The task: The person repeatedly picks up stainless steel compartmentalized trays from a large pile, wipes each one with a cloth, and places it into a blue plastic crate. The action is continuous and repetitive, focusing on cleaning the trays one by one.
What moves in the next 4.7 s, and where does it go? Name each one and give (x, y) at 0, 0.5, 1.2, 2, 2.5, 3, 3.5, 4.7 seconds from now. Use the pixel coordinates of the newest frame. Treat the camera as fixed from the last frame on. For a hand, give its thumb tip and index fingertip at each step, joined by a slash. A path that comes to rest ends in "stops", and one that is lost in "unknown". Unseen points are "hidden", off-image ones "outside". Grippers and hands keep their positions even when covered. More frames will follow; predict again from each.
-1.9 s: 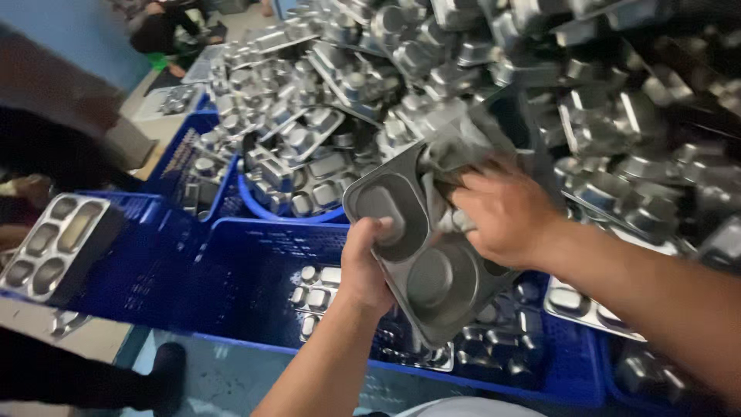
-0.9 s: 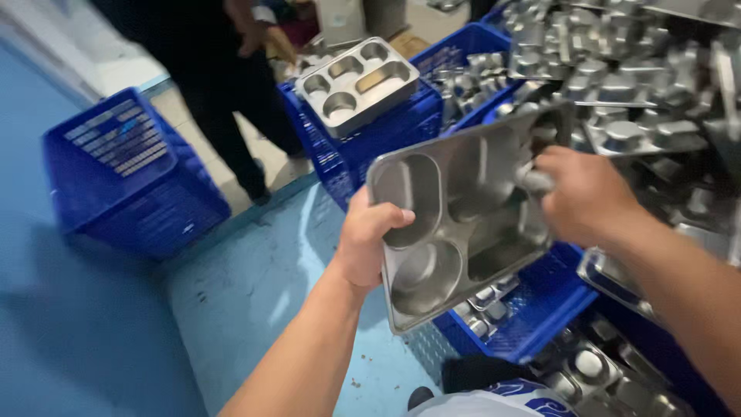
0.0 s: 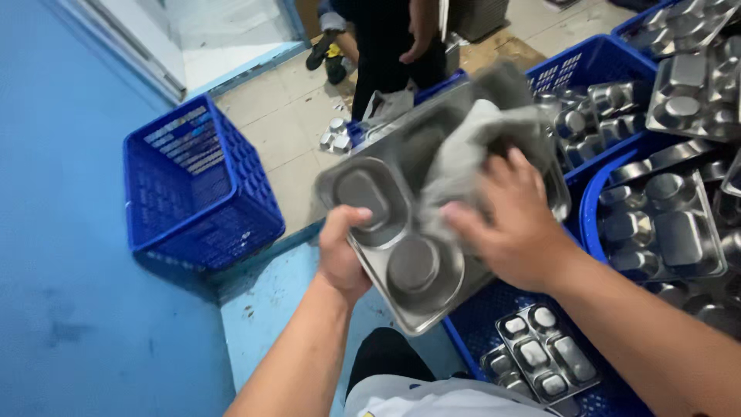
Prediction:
grey wiping cloth: (472, 156) (351, 151) (406, 116) outside outside outside outside outside
steel compartment tray: (440, 197) (421, 144) (368, 92) hidden hidden hidden hidden hidden
left hand: (361, 207)/(395, 195) (325, 133)/(366, 135) (331, 108)/(312, 96) outside outside outside outside outside
right hand: (470, 198)/(475, 179) (333, 201)/(341, 154) (428, 118)/(418, 105) outside outside outside outside outside

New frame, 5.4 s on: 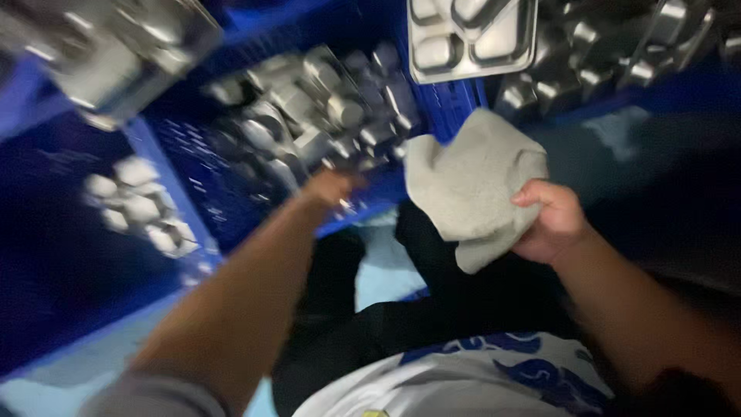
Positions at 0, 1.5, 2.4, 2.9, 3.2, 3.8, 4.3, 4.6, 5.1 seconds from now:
grey wiping cloth: (475, 185) (283, 0) hidden (447, 369) (461, 160) outside (536, 139) outside (734, 44)
steel compartment tray: (303, 122) (333, 191) hidden hidden hidden hidden hidden hidden hidden
left hand: (360, 194)/(368, 186) (122, 15)/outside unknown
right hand: (516, 194)/(475, 162) (353, 222)/(306, 95) unknown

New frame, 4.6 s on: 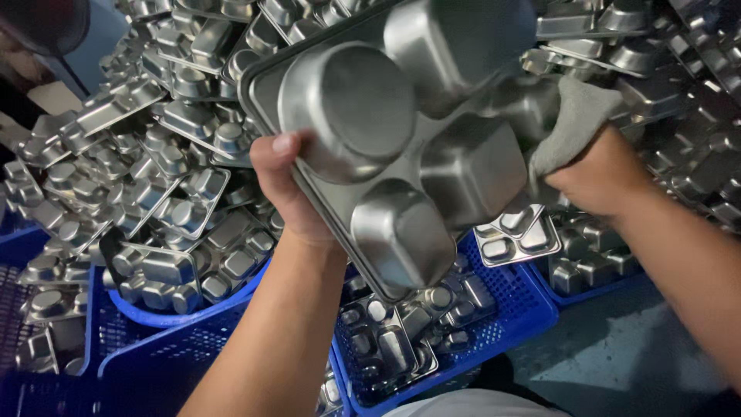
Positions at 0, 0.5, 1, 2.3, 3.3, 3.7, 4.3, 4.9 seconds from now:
grey wiping cloth: (570, 125) (566, 189) (510, 145) (507, 106) (556, 157) (528, 198) (492, 111) (412, 228)
steel compartment tray: (399, 139) (456, 182) (458, 216) (460, 194) (464, 143) (433, 174) (469, 214) (427, 279)
left hand: (284, 135)/(346, 92) (333, 149)/(393, 125) (435, 242)/(470, 168) (391, 231)/(449, 191) (411, 255)/(346, 141) (325, 203)/(353, 179) (344, 223)/(368, 191) (327, 264)/(362, 246)
right hand: (536, 160)/(538, 124) (538, 174)/(537, 162) (509, 157)/(506, 140) (515, 106)/(527, 70) (515, 151)/(504, 159) (504, 156)/(528, 148) (478, 134)/(487, 115) (399, 228)/(391, 224)

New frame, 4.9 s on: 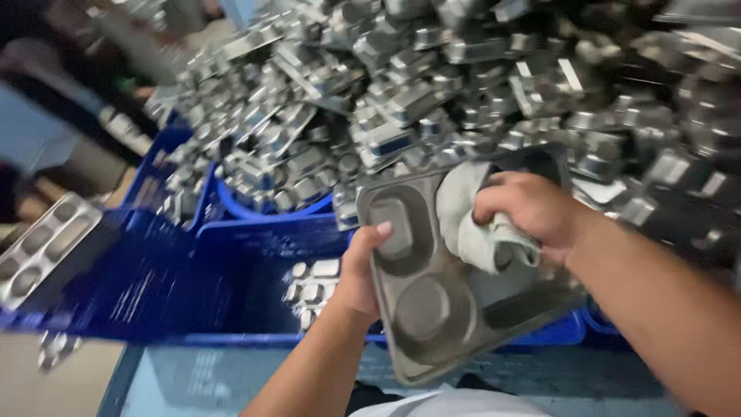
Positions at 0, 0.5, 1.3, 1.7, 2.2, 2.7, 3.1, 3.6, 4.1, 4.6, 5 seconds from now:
grey wiping cloth: (477, 222) (376, 295) (243, 242) (209, 230) (172, 222) (145, 257) (212, 261) (308, 265) (346, 257) (362, 252) (380, 243)
steel compartment tray: (469, 264) (345, 284) (41, 333) (76, 280) (28, 274) stops
left hand: (381, 227)/(419, 223) (309, 250)/(341, 241) outside/(49, 343) (122, 335)/(128, 321) (118, 308)/(119, 318) (100, 238)/(126, 230) (158, 228)/(199, 228) (287, 220)/(309, 223) (322, 208)/(355, 219) (332, 232)/(350, 194) (351, 233)/(372, 217)
right hand: (463, 218)/(456, 211) (401, 320)/(381, 300) (220, 239)/(235, 243) (192, 230)/(201, 228) (154, 212)/(167, 216) (136, 232)/(143, 229) (251, 224)/(246, 206) (338, 284)/(344, 260) (362, 276)/(368, 245) (411, 272)/(420, 268) (419, 253)/(433, 254)

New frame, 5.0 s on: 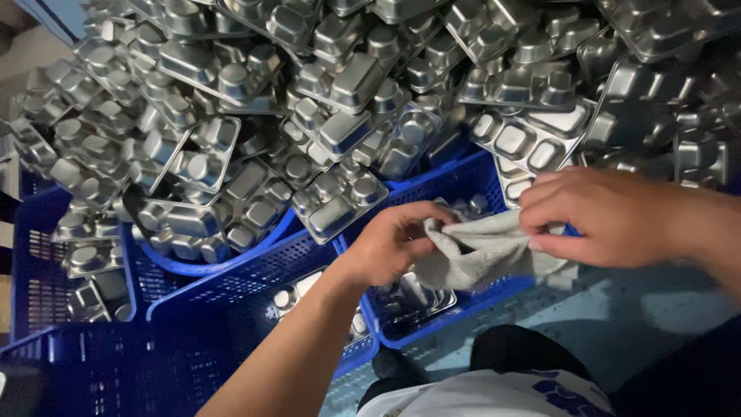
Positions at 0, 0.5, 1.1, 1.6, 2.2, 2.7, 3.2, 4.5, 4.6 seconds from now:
grey wiping cloth: (480, 249) (510, 191) (485, 198) (467, 222) (441, 228) (483, 198) (346, 99) (450, 138) (452, 179)
steel compartment tray: hidden (447, 267) (447, 267) (329, 185) (369, 165) (388, 160) (387, 204) (376, 135) (364, 141)
left hand: (436, 248)/(459, 222) (465, 217)/(453, 208) (538, 241)/(541, 201) (365, 198)/(343, 184) (399, 178)/(356, 154) (452, 229)/(409, 141) (340, 111)/(396, 92) (335, 97)/(387, 73) (319, 101)/(374, 77)
right hand: (539, 249)/(555, 245) (568, 174)/(571, 169) (521, 190)/(502, 213) (503, 218)/(480, 223) (455, 213)/(436, 221) (458, 147)/(437, 162) (381, 172)/(354, 100) (442, 178)/(420, 92) (446, 181)/(441, 124)

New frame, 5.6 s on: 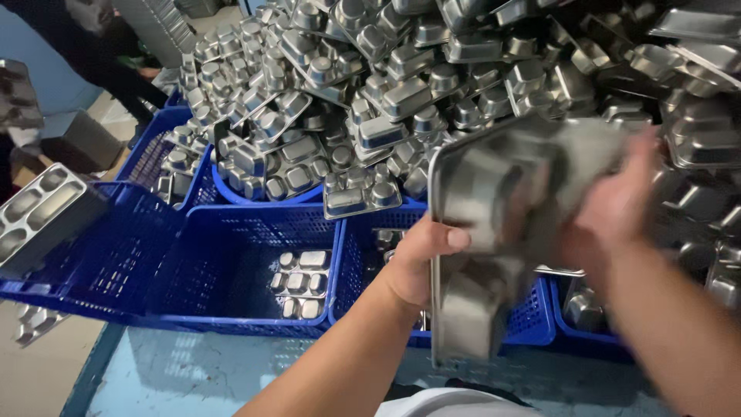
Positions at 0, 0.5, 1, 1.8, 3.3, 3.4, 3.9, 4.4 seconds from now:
grey wiping cloth: (579, 168) (594, 188) (471, 304) (565, 223) (426, 207) (380, 258) (283, 353) (294, 281)
steel compartment tray: (492, 237) (468, 248) (436, 168) (479, 166) (388, 270) (391, 276) (271, 279) (216, 221)
left hand: (463, 238)/(499, 200) (408, 235)/(462, 190) (398, 149)/(430, 106) (400, 184)/(402, 170) (313, 292)/(321, 252) (316, 305)/(317, 268) (190, 333)/(216, 306) (166, 269)/(182, 256)
right hand: (648, 131)/(543, 140) (575, 126)/(548, 148) (517, 146)/(503, 164) (556, 192)/(565, 214) (385, 182)/(392, 184) (347, 222)/(361, 227) (309, 373)/(268, 341) (273, 261)/(267, 269)

